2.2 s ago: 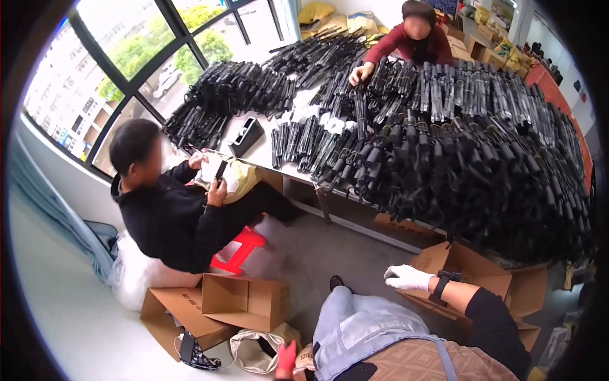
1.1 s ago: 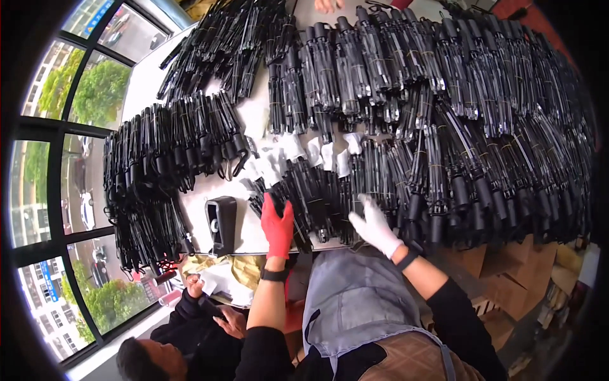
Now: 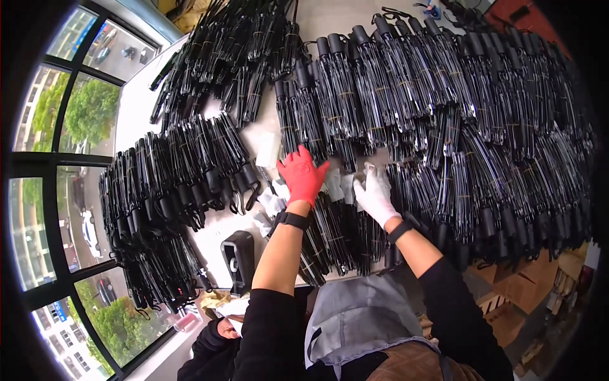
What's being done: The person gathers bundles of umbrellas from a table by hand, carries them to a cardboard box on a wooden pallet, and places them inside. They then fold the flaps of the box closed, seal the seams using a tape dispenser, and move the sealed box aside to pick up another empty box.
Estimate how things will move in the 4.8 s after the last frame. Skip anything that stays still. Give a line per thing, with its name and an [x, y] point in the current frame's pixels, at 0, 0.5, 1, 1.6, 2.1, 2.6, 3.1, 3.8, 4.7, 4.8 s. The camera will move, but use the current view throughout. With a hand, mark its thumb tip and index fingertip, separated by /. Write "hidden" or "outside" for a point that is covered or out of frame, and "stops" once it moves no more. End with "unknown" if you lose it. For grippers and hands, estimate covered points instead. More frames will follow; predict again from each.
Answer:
stack of black folded umbrella frames: [333, 100] [333, 100] [344, 100] [354, 106] [348, 106] [348, 102] [381, 98] [370, 98] [391, 103] [392, 103]
left hand: [324, 165]/[304, 150] [304, 73]/[289, 70] [330, 31]/[308, 21] [349, 39]/[336, 42] [337, 41]/[325, 41] [336, 37]/[326, 34] [403, 8]/[393, 20] [421, 14]/[401, 7] [426, 18]/[401, 12] [429, 20]/[406, 19]
right hand: [352, 183]/[366, 163] [342, 184]/[352, 175] [348, 181]/[347, 182] [360, 155]/[356, 161] [398, 174]/[391, 171] [411, 158]/[405, 157] [441, 157]/[395, 162] [425, 159]/[406, 157] [469, 132]/[451, 124] [468, 129]/[451, 119]

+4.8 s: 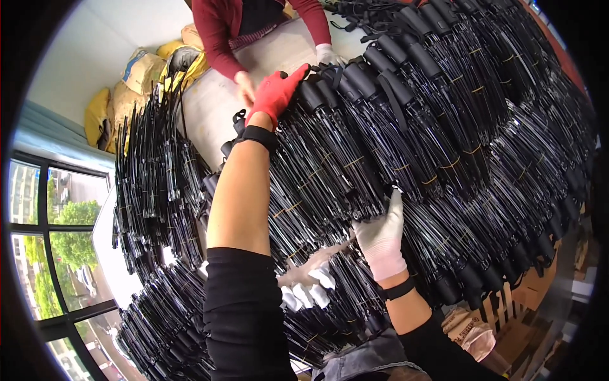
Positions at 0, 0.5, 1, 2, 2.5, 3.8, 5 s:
bunch of umbrellas with white-wrapped handles: [319, 319] [319, 319] [319, 319] [319, 319] [297, 327] [289, 331] [297, 322]
stack of black folded umbrella frames: [319, 171] [316, 174] [261, 212] stops
left hand: [302, 68]/[283, 77] [306, 62]/[281, 59] [257, 326]/[238, 320] outside outside/[331, 378] [288, 343]/[280, 332] [285, 334]/[275, 325]
right hand: [398, 189]/[377, 180] [393, 180]/[376, 180] [345, 316]/[345, 294] [339, 292]/[347, 276] [329, 297]/[348, 265] [304, 322]/[312, 287] [329, 321]/[338, 286]

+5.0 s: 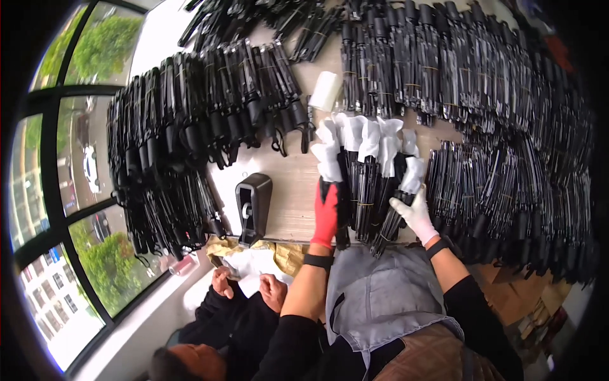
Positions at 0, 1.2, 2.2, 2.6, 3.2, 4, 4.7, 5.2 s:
bunch of umbrellas with white-wrapped handles: [366, 181] [352, 180] [352, 184] [348, 186] [343, 184] [347, 190] [348, 185] [347, 183]
left hand: [336, 189]/[324, 175] [322, 182]/[295, 169] [335, 179]/[286, 172] [328, 186]/[281, 174] [328, 185]/[281, 173] unknown
right hand: [392, 202]/[417, 176] [375, 201]/[372, 188] [374, 202]/[379, 184] [364, 203]/[375, 179] [344, 206]/[354, 191] [386, 208]/[405, 192] [389, 205]/[401, 187] [379, 195]/[414, 174]

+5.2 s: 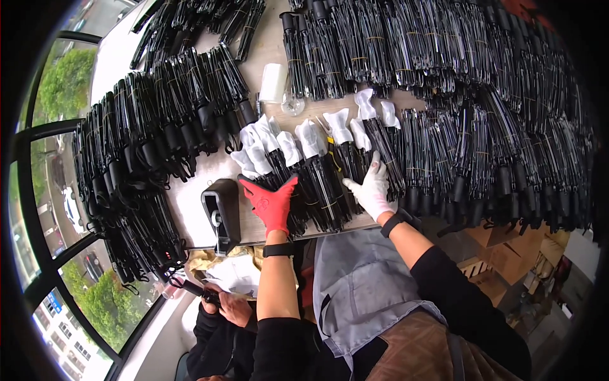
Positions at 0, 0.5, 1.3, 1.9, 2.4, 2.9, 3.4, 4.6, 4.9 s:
bunch of umbrellas with white-wrapped handles: [309, 173] [306, 178] [312, 174] [315, 173] [349, 243] [465, 292] [499, 299] [471, 354] [456, 358]
left hand: [295, 178]/[238, 179] [296, 180]/[239, 180] [287, 188]/[279, 177] [290, 195]/[292, 185] [311, 279]/[308, 259] [434, 295]/[433, 293] [502, 292]/[499, 284] [482, 344]/[477, 345] [463, 353]/[460, 352]
right hand: [344, 179]/[377, 150] [369, 195]/[384, 170] [338, 166]/[334, 161] [344, 174]/[326, 165] [406, 275]/[388, 245] [463, 326]/[464, 312] [494, 318]/[497, 304] [469, 363]/[468, 357] [456, 364]/[455, 358]

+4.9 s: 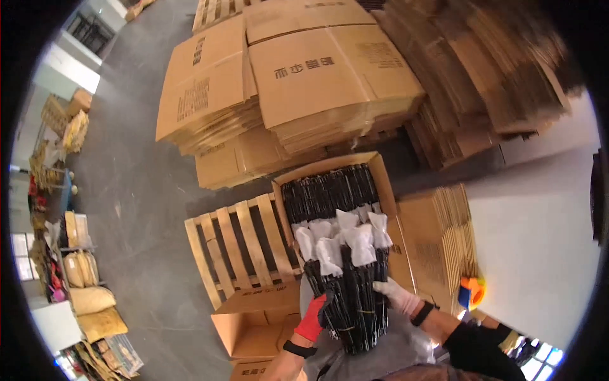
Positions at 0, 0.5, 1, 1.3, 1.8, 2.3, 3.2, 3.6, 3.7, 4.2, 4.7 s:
bunch of umbrellas with white-wrapped handles: [347, 276] [336, 210] [333, 202] [337, 197] [338, 201] [332, 199] [327, 202] [329, 195] [330, 196] [334, 196] [330, 200]
left hand: [324, 291]/[334, 285] [321, 217]/[332, 217] [308, 209]/[297, 215] [341, 202]/[313, 189] [323, 205]/[302, 198] [313, 206]/[287, 200] [301, 203]/[287, 194] [323, 193]/[313, 179] [318, 196]/[311, 182] [332, 208]/[330, 190] [323, 217]/[317, 199]
right hand: [369, 286]/[358, 279] [355, 208]/[349, 216] [370, 201]/[381, 191] [359, 202]/[372, 187] [371, 197]/[379, 191] [367, 201]/[377, 190] [321, 211]/[324, 204] [326, 213]/[328, 201] [327, 209]/[333, 198] [345, 203]/[354, 196] [331, 207]/[338, 201]

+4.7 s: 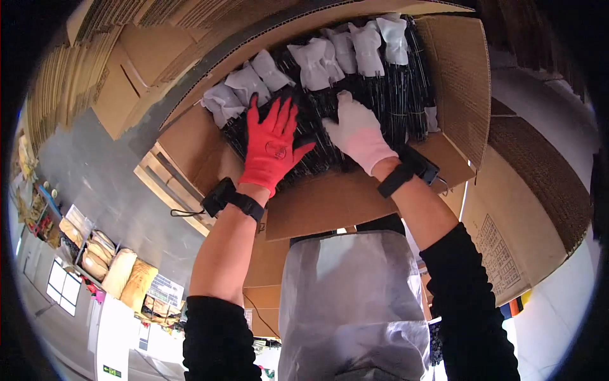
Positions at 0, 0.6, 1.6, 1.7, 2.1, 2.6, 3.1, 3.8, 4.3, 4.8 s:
bunch of umbrellas with white-wrapped handles: [322, 105] [337, 94] [324, 100] [316, 103] [333, 99] [337, 93] [331, 99] stops
left hand: [310, 144]/[292, 107] [350, 119]/[328, 87] [392, 100]/[375, 72] [381, 101]/[366, 72] [415, 110]/[428, 91] [392, 130]/[405, 98] [398, 127]/[394, 84] [341, 117]/[321, 83] [335, 123]/[311, 87] [274, 118]/[237, 127]
right hand: [325, 121]/[339, 102] [370, 110]/[405, 81] [400, 95]/[414, 92] [391, 97]/[412, 91] [439, 111]/[454, 95] [430, 99]/[449, 75] [417, 114]/[419, 80] [405, 124]/[400, 119] [364, 151]/[354, 141] [282, 116]/[272, 103]

